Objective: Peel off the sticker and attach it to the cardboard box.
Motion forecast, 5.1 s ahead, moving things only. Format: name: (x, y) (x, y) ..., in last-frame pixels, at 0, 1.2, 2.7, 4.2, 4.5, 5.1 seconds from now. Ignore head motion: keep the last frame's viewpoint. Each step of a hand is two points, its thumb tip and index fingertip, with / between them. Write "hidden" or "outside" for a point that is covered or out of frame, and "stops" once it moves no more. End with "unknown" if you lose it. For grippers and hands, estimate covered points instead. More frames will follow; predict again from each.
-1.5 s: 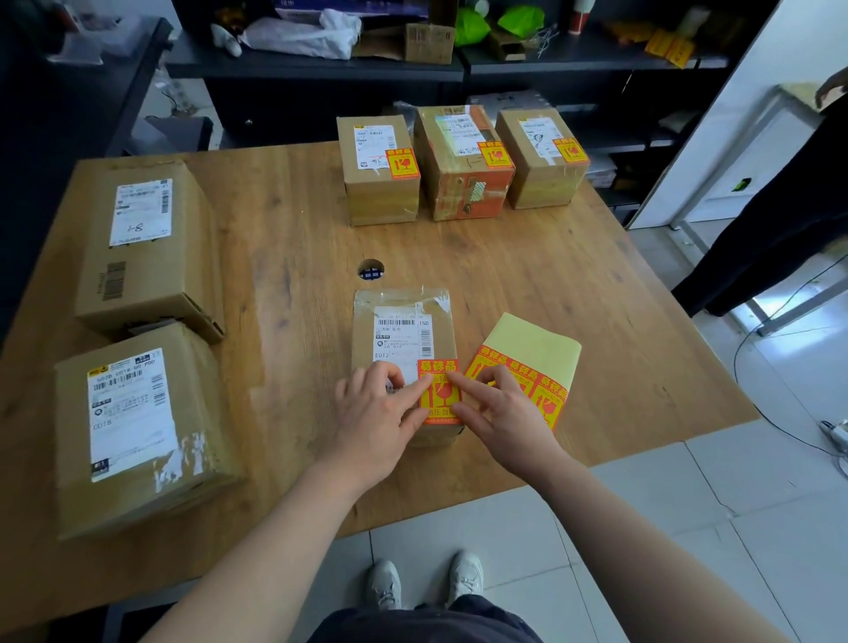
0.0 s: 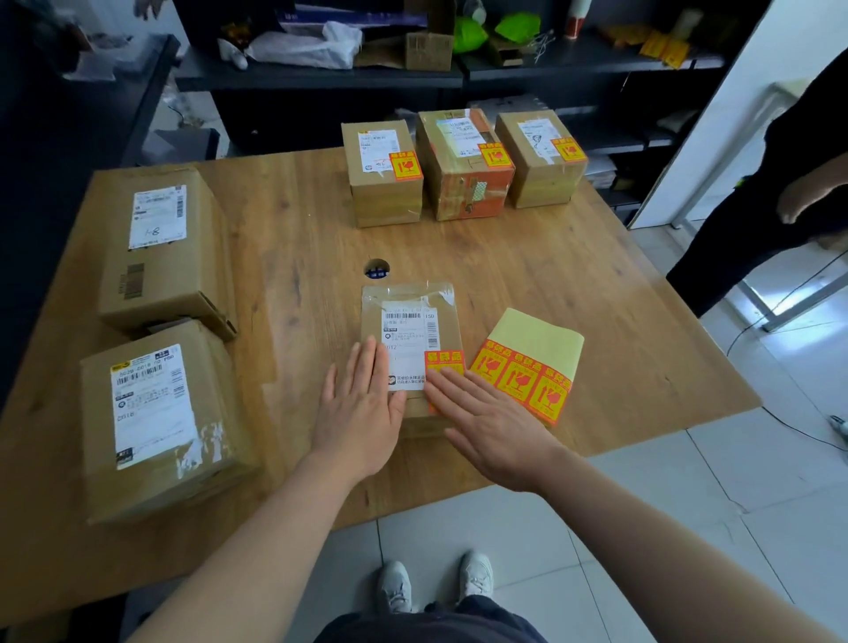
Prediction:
small taped cardboard box: (411, 351) (326, 238) (288, 180) stops
long cardboard box with barcode: (167, 249) (167, 249) (167, 249) (363, 318) stops
red and yellow fragile sticker: (444, 371) (365, 261) (308, 174) stops
left hand: (399, 384)/(378, 336) (309, 275)/(274, 260) (174, 234)/(144, 214) (363, 365)/(311, 337) (365, 376)/(313, 343) (520, 388)/(505, 354)
right hand: (443, 427)/(427, 379) (371, 257)/(366, 251) (237, 220)/(250, 213) (399, 354)/(409, 354) (418, 362)/(421, 341) (541, 396)/(542, 355)

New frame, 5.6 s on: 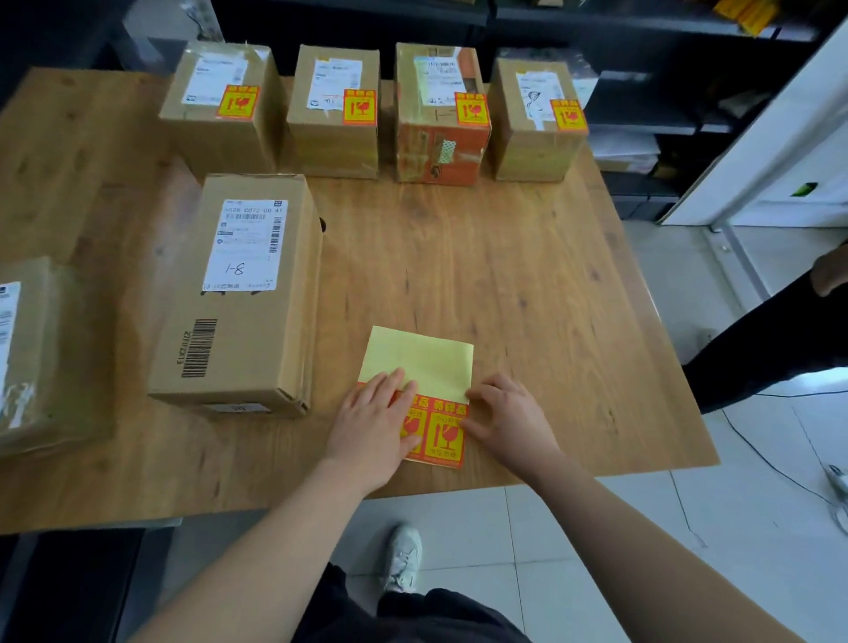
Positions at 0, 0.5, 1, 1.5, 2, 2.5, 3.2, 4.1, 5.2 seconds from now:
red and yellow fragile sticker: (447, 432) (447, 432) (445, 435) (443, 449) (457, 414) (291, 357) (206, 285) (230, 287) (226, 289)
left hand: (424, 424)/(416, 367) (426, 432)/(411, 373) (426, 434)/(420, 374) (426, 433)/(420, 375) (417, 387)/(423, 374) (311, 347)/(308, 366) (239, 289)/(217, 273) (249, 285)/(221, 277) (222, 322)/(216, 278)
right hand: (457, 415)/(464, 388) (462, 413)/(467, 405) (463, 401)/(465, 402) (464, 418)/(469, 420) (483, 366)/(485, 373) (344, 342)/(355, 351) (274, 282)/(281, 311) (281, 287)/(310, 306) (241, 328)/(251, 283)

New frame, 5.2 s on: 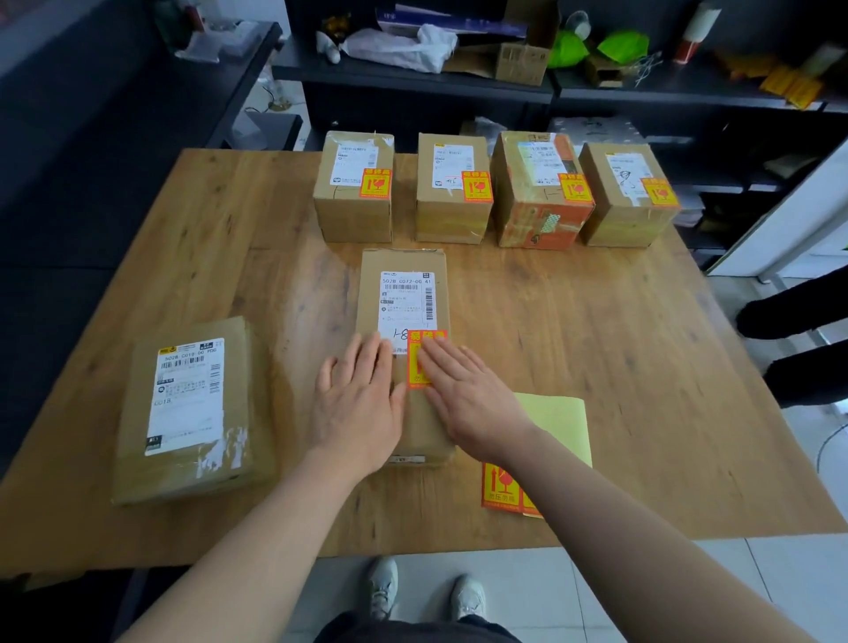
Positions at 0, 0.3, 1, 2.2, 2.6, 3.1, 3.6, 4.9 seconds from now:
long cardboard box with barcode: (404, 351) (404, 351) (331, 267) (266, 180) (266, 190) stops
wide cardboard box with glossy tape: (189, 408) (189, 408) (189, 408) (189, 408) (189, 408) (189, 408) (283, 410) (352, 416)
red and yellow fragile sticker: (424, 355) (427, 357) (361, 255) (279, 174) stops
left hand: (401, 380)/(388, 341) (393, 385)/(358, 342) (317, 301)/(298, 300) (241, 190)/(230, 187) (220, 210)/(209, 192) (151, 405)/(115, 379) (232, 445)/(209, 421) (529, 484)/(521, 427)
right hand: (426, 387)/(418, 346) (436, 401)/(419, 357) (384, 279)/(371, 266) (279, 183)/(287, 196) (273, 208)/(287, 206) (239, 382)/(264, 365) (311, 424)/(328, 440) (559, 468)/(559, 438)

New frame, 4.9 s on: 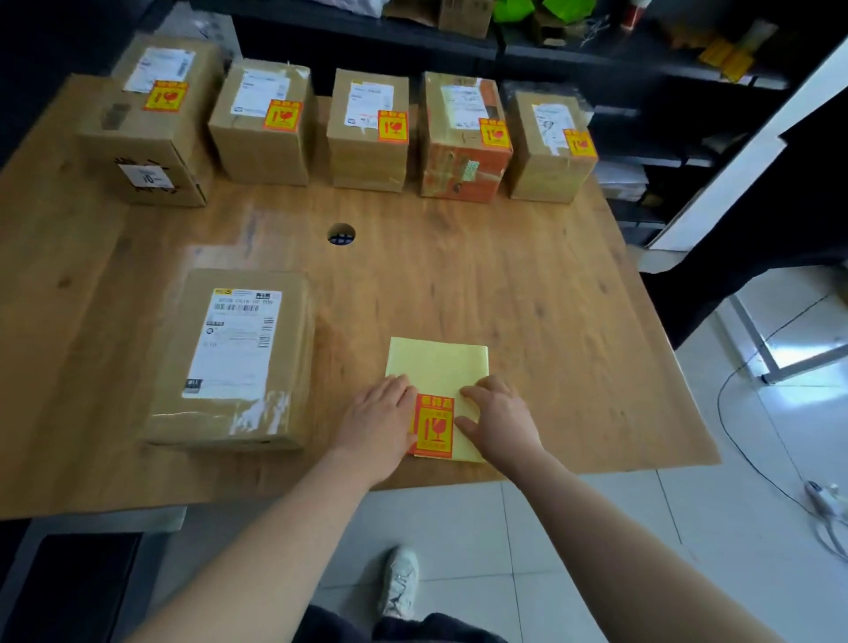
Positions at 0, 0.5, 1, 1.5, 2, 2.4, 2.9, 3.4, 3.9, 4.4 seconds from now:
red and yellow fragile sticker: (433, 426) (433, 426) (436, 425) (435, 425) (435, 426) (435, 426) (435, 426) (437, 438) (463, 396) (372, 400)
left hand: (422, 424)/(419, 369) (423, 428)/(416, 367) (423, 429)/(415, 368) (421, 429)/(414, 370) (421, 430)/(415, 371) (423, 429)/(415, 372) (422, 430)/(415, 372) (418, 434)/(414, 374) (415, 404)/(417, 371) (351, 393)/(355, 409)
right hand: (456, 409)/(461, 383) (458, 413)/(457, 399) (458, 398)/(457, 398) (459, 390)/(457, 395) (458, 394)/(457, 391) (456, 389)/(458, 397) (455, 392)/(456, 395) (463, 414)/(462, 417) (494, 370)/(491, 381) (400, 356)/(400, 362)

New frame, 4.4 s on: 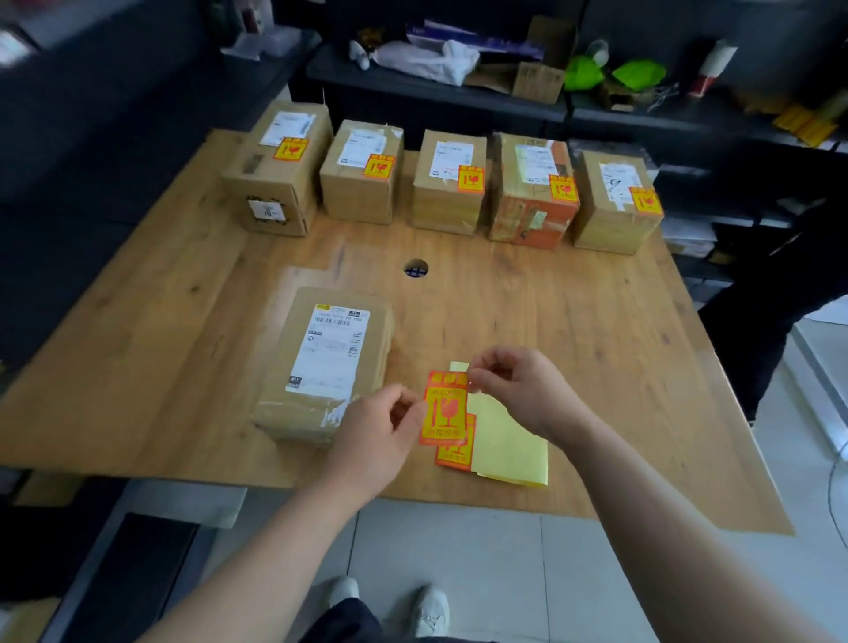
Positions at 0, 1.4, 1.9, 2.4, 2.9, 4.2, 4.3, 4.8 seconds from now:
wide cardboard box with glossy tape: (326, 362) (326, 362) (326, 362) (326, 362) (326, 362) (224, 251) (222, 248) (224, 240)
red and yellow fragile sticker: (445, 407) (341, 392) (341, 393) (340, 395) (336, 395) (242, 266) stops
left hand: (425, 400)/(428, 415) (334, 375)/(319, 386) (334, 377)/(316, 376) (326, 400)/(333, 362) (320, 409)/(335, 364) (193, 263)/(187, 255) (193, 260)/(185, 253) (201, 257)/(194, 249)
right hand: (470, 373)/(469, 378) (364, 396)/(363, 414) (358, 396)/(370, 414) (356, 395)/(373, 359) (343, 419)/(359, 378) (251, 265)/(265, 280) stops

